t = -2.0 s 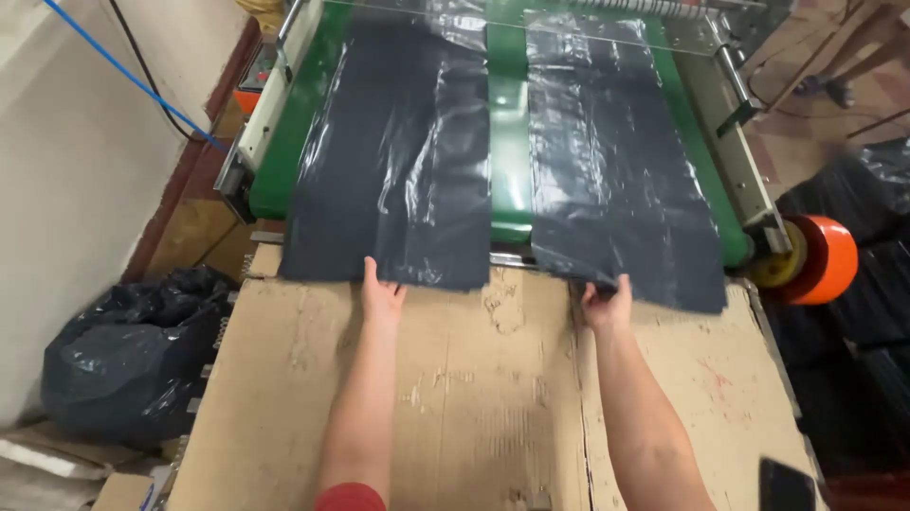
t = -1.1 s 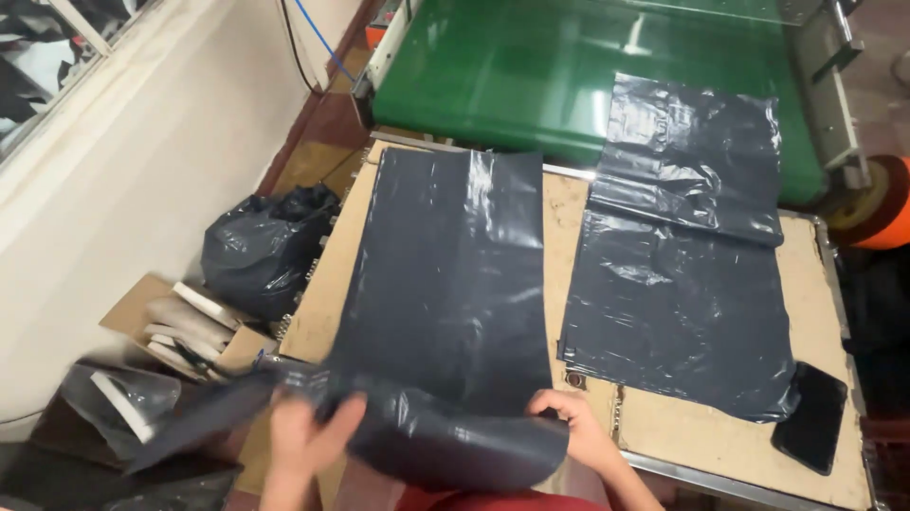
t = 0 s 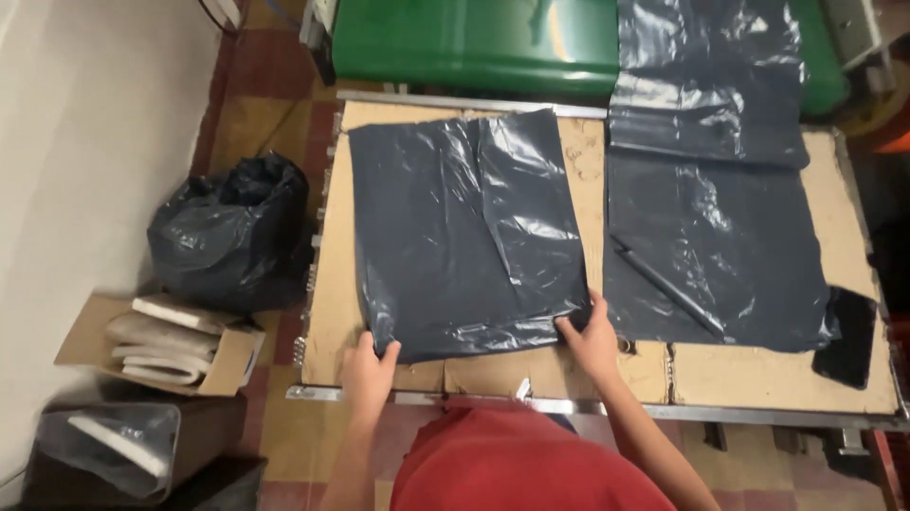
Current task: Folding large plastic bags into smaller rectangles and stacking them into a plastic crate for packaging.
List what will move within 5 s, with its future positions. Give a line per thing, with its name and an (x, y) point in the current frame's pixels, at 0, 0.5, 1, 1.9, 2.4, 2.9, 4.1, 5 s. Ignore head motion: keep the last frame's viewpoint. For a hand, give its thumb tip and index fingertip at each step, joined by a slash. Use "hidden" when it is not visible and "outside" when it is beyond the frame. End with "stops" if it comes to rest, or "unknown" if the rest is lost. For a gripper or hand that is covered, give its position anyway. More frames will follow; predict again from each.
black plastic bag: (469, 238) (473, 225) (474, 221) (470, 293) (478, 292) (506, 289) (483, 281) (483, 281)
black plastic bag: (711, 168) (711, 168) (711, 168) (711, 168) (711, 168) (711, 168) (712, 179) (773, 169)
left hand: (395, 344)/(378, 348) (469, 280)/(464, 249) (456, 220)/(444, 189) (349, 241)/(360, 242) (395, 365)/(392, 359) (430, 250)/(450, 278) (623, 279)/(630, 280) (651, 291)/(656, 264)
right hand: (560, 319)/(590, 288) (483, 298)/(479, 260) (526, 141)/(533, 106) (568, 326)/(551, 316) (470, 382)/(453, 334) (526, 337)/(522, 350) (772, 255)/(809, 248) (893, 274)/(899, 265)

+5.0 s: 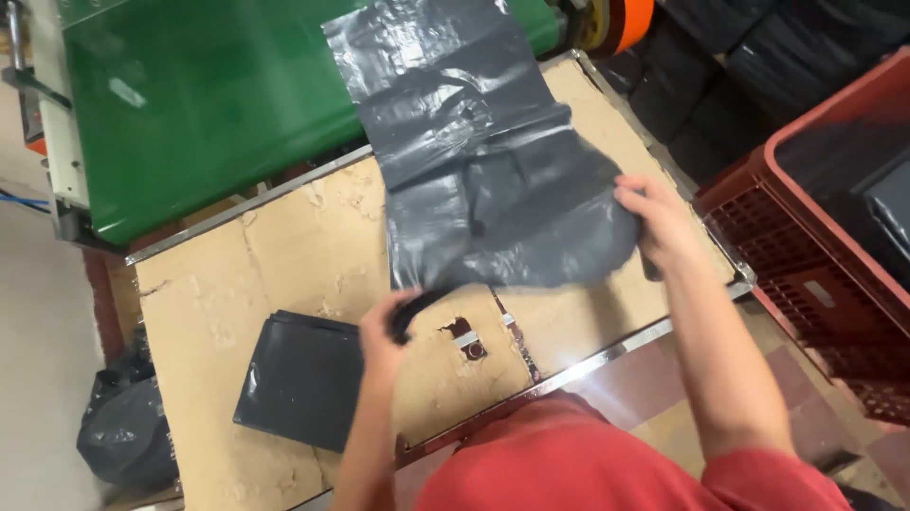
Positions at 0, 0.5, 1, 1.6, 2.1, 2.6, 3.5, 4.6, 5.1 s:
black plastic bag: (303, 380) (303, 380) (303, 380) (303, 380) (303, 380) (303, 380) (303, 380) (323, 369) (326, 387)
black plastic bag: (476, 156) (514, 313) (489, 274) (486, 266) (509, 304) (509, 303) (581, 306) (366, 344) (360, 366)
left hand: (429, 318)/(419, 294) (388, 391)/(380, 406) (379, 223)/(373, 235) (489, 252)/(478, 230) (355, 255)/(407, 252) (466, 401)/(455, 377) (530, 271)/(511, 275) (248, 366)/(232, 376) (295, 364)/(276, 359)
right hand: (616, 194)/(621, 181) (730, 286)/(723, 273) (518, 162)/(538, 154) (497, 136)/(510, 120) (629, 296)/(601, 288) (578, 364)/(568, 318) (621, 337)/(599, 335) (368, 383)/(374, 375) (356, 390)/(389, 343)

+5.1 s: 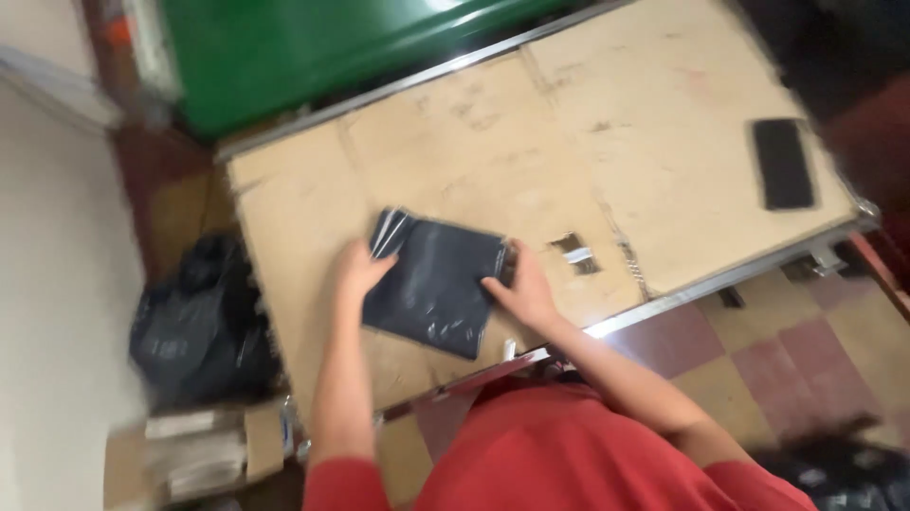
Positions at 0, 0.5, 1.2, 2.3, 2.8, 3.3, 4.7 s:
black plastic bag: (434, 284) (622, 266) outside hidden hidden hidden hidden
black plastic bag: (434, 284) (653, 263) outside outside outside outside outside
left hand: (400, 261)/(376, 257) (619, 256)/(649, 243) outside unknown
right hand: (482, 280)/(512, 239) (692, 281)/(685, 243) outside outside outside outside outside

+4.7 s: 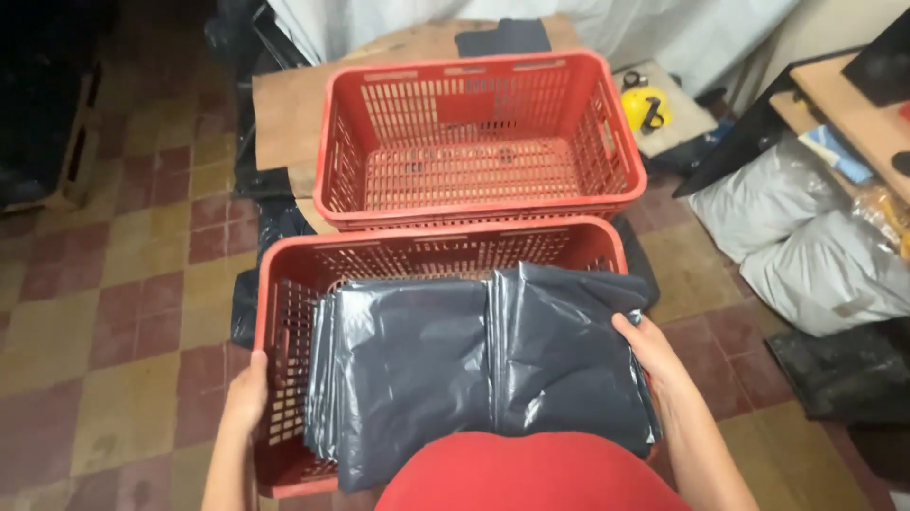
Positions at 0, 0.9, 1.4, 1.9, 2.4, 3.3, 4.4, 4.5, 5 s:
black plastic bag: (572, 355) (573, 364) (568, 358) (576, 357) (584, 363) (577, 372) (590, 338) (591, 333) (586, 306)
red plastic crate of folded bags: (448, 355) (446, 365) (438, 368) (445, 376) (452, 386) (434, 393) (464, 384) (465, 381) (465, 341)
empty red plastic crate: (476, 142) (476, 142) (470, 148) (470, 150) (466, 154) (511, 135) (570, 87) stops
left hand: (256, 349)/(272, 369) (264, 352)/(277, 382) (264, 353)/(279, 386) (272, 354)/(278, 389) (296, 376)/(293, 402) (298, 398)/(284, 425) (297, 381)/(305, 412) (287, 379)/(309, 411) (275, 330)/(301, 365)
right hand: (611, 316)/(604, 310) (639, 320)/(614, 320) (621, 140)/(631, 131) (618, 157)/(613, 144) (624, 153)/(617, 141) (679, 115)/(676, 90) (644, 183)/(633, 205) (650, 260)/(622, 274) (637, 285)/(625, 283)

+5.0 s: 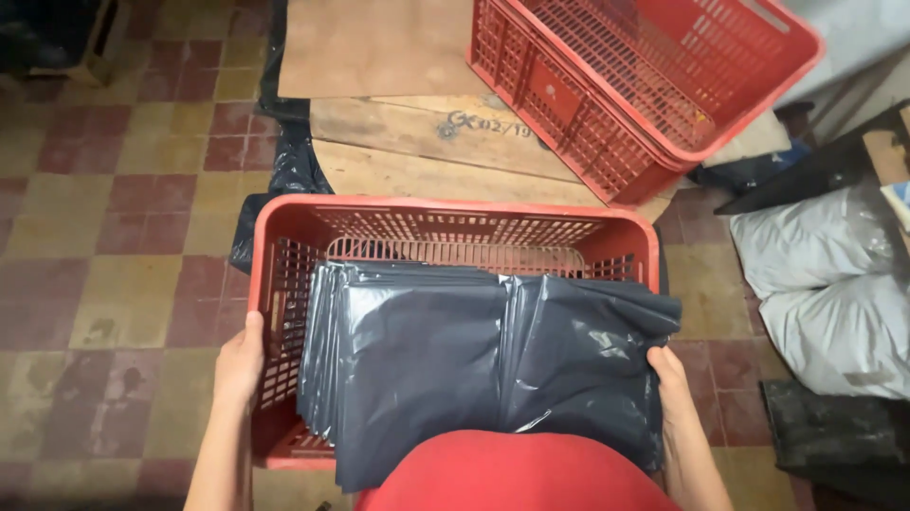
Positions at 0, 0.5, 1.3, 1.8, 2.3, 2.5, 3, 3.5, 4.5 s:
black plastic bag: (586, 369) (538, 256) (512, 195) (512, 195) (512, 195) (512, 195) hidden hidden hidden
red plastic crate of folded bags: (455, 338) (449, 252) (429, 182) (410, 163) (410, 163) (410, 163) (410, 163) hidden hidden
empty red plastic crate: (640, 78) (640, 78) (640, 78) (624, 62) outside outside outside outside outside
left hand: (252, 311)/(275, 347) (270, 123)/(271, 178) outside (635, 38)/(579, 37) outside (632, 169)/(527, 126) outside outside outside
right hand: (649, 347)/(635, 337) (599, 266)/(597, 262) (709, 176)/(704, 202) (722, 144)/(718, 140) outside (549, 288)/(546, 228) outside outside outside

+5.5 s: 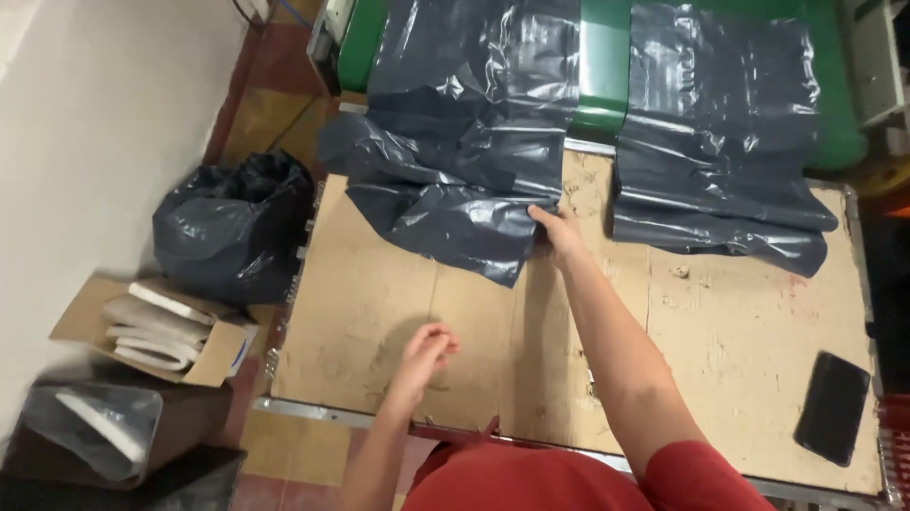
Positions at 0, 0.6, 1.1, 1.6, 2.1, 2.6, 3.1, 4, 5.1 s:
black plastic bag: (455, 128) (457, 209) (459, 243) (466, 219) (464, 225) (476, 257) (484, 291) (470, 314) (441, 311)
left hand: (449, 338)/(452, 331) (413, 332)/(432, 323) (377, 300)/(371, 279) (441, 191)/(442, 180) (430, 365)/(404, 336) (457, 390)/(470, 377) (429, 457)/(418, 390) (390, 445)/(394, 405) (324, 171)/(333, 174)
right hand: (521, 204)/(536, 207) (573, 287)/(568, 294) (529, 395)/(550, 374) (537, 408)/(557, 373) (563, 283)/(554, 309) (491, 351)/(508, 345) (517, 370)/(546, 342) (507, 383)/(520, 372) (593, 272)/(589, 258)

